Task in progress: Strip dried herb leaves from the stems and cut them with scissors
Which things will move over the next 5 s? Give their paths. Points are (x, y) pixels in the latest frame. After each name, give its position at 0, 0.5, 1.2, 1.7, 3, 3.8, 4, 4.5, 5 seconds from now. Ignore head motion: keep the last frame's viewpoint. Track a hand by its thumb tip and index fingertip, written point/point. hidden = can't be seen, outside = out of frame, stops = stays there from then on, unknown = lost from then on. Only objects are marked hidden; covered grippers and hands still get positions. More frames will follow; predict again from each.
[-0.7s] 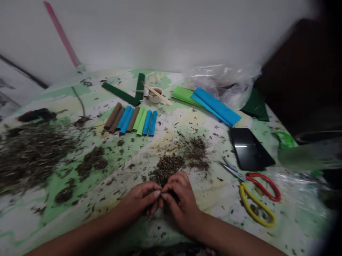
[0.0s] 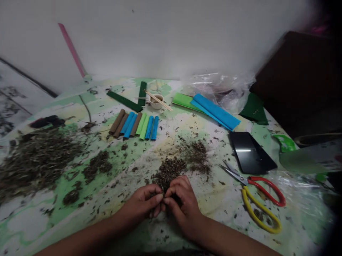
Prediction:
left hand: (163, 194)/(160, 201) (163, 196)/(160, 199) (163, 194)/(161, 199) (160, 187)/(158, 194) (164, 198)/(163, 197) (162, 194)/(162, 199) (162, 197)/(162, 198) (163, 197)/(163, 198) (163, 197)/(162, 202)
right hand: (167, 197)/(168, 203) (170, 195)/(168, 202) (169, 196)/(166, 200) (175, 191)/(171, 196) (168, 198)/(167, 204) (171, 193)/(169, 198) (170, 195)/(167, 200) (173, 192)/(169, 197) (167, 195)/(162, 198)

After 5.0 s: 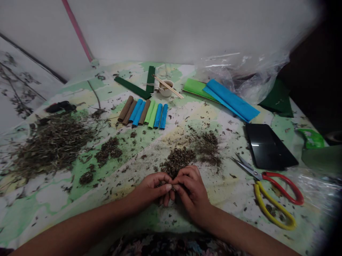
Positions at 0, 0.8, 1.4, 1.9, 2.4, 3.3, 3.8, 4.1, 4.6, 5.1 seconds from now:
left hand: (173, 185)/(171, 189) (172, 183)/(169, 186) (171, 181)/(169, 192) (167, 184)/(179, 175) (172, 185)/(174, 183) (173, 186)/(173, 186) (172, 183)/(175, 181) (172, 184)/(175, 178) (173, 187)/(174, 182) (173, 189)/(175, 180)
right hand: (177, 184)/(172, 186) (177, 186)/(177, 186) (180, 185)/(177, 189) (175, 186)/(172, 186) (180, 181)/(179, 185) (183, 182)/(179, 184) (179, 182)/(174, 182) (177, 183)/(175, 190) (186, 178)/(180, 182) (176, 188)/(169, 187)

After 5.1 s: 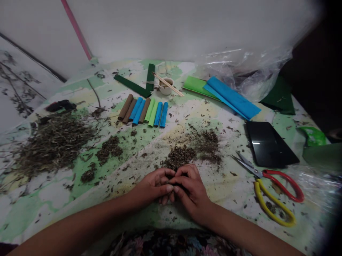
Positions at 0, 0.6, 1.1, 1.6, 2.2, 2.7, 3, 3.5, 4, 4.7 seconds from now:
left hand: (173, 187)/(175, 178) (173, 187)/(175, 176) (172, 181)/(174, 174) (172, 182)/(174, 176) (172, 182)/(171, 182) (173, 185)/(171, 184) (173, 187)/(172, 186) (171, 179)/(172, 183) (172, 182)/(169, 184) (162, 178)/(174, 169)
right hand: (176, 186)/(169, 185) (175, 187)/(170, 185) (175, 186)/(174, 184) (180, 181)/(178, 187) (181, 182)/(177, 187) (178, 185)/(177, 187) (180, 185)/(178, 190) (182, 184)/(180, 190) (182, 181)/(180, 185) (201, 191)/(194, 186)

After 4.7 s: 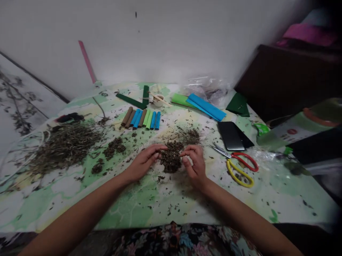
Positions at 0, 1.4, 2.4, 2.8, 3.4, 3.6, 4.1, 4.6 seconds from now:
scissors with red and yellow handles: (233, 161) (236, 167) (201, 196) (195, 181) (181, 174) (180, 174) (183, 173) (181, 172)
pinch of dried herb bits: hidden hidden hidden (167, 149) (164, 153) (164, 152) (164, 151) (162, 154)
left hand: (160, 153)/(167, 149) (172, 153)/(172, 154) (175, 153)/(175, 156) (166, 149)/(167, 150) (163, 152)/(166, 154) (163, 152)/(164, 155) (162, 150)/(164, 151) (165, 152)/(163, 153)
right hand: (185, 158)/(181, 157) (246, 181)/(239, 163) (213, 206)/(197, 192) (191, 200)/(194, 167) (185, 193)/(181, 161) (187, 191)/(180, 162) (181, 184)/(181, 163) (179, 190)/(180, 159)

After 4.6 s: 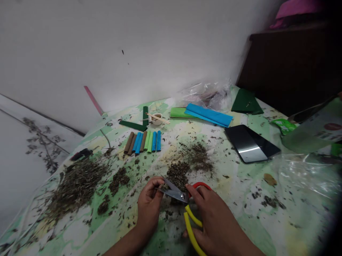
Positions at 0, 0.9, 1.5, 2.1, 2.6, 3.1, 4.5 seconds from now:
scissors with red and yellow handles: (189, 204) (191, 204) (207, 197) (206, 198) (204, 199) (203, 199) (196, 200)
pinch of dried herb bits: (162, 187) (165, 183) (176, 183) hidden hidden hidden hidden
left hand: (164, 185)/(163, 184) (169, 185)/(168, 187) (173, 187)/(178, 183) (190, 188)/(194, 188) (177, 180)/(179, 182) (170, 180)/(172, 177) (169, 183)/(171, 183)
right hand: (190, 232)/(185, 187) (197, 219)/(188, 192) (202, 209)/(205, 180) (204, 208)/(204, 180) (203, 209)/(203, 181) (200, 210)/(202, 182) (198, 212)/(193, 187)

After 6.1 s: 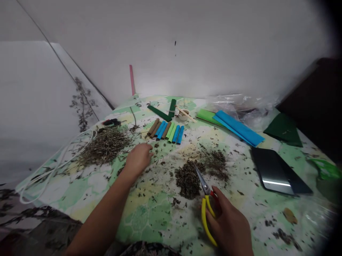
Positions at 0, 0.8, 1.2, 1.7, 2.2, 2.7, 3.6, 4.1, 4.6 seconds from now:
scissors with red and yellow handles: (207, 198) (206, 198) (209, 201) (209, 203) (201, 205) (200, 208) (202, 209) stops
small clump of dried herb leaves: hidden (157, 148) (164, 151) (164, 154) (178, 181) (180, 183) (181, 184) stops
left hand: (153, 152)/(153, 153) (162, 150)/(160, 147) (167, 154)/(166, 148) (168, 156)/(165, 150) (182, 186)/(181, 177) (183, 188)/(180, 181) (182, 189)/(178, 181) (182, 185)/(177, 177) (182, 190)/(178, 181)
right hand: (207, 205)/(212, 188) (207, 206)/(211, 188) (206, 208)/(212, 187) (206, 210)/(213, 187) (203, 219)/(201, 191) (200, 221)/(196, 194) (200, 222)/(198, 192) (200, 220)/(201, 190) (198, 220)/(199, 190)

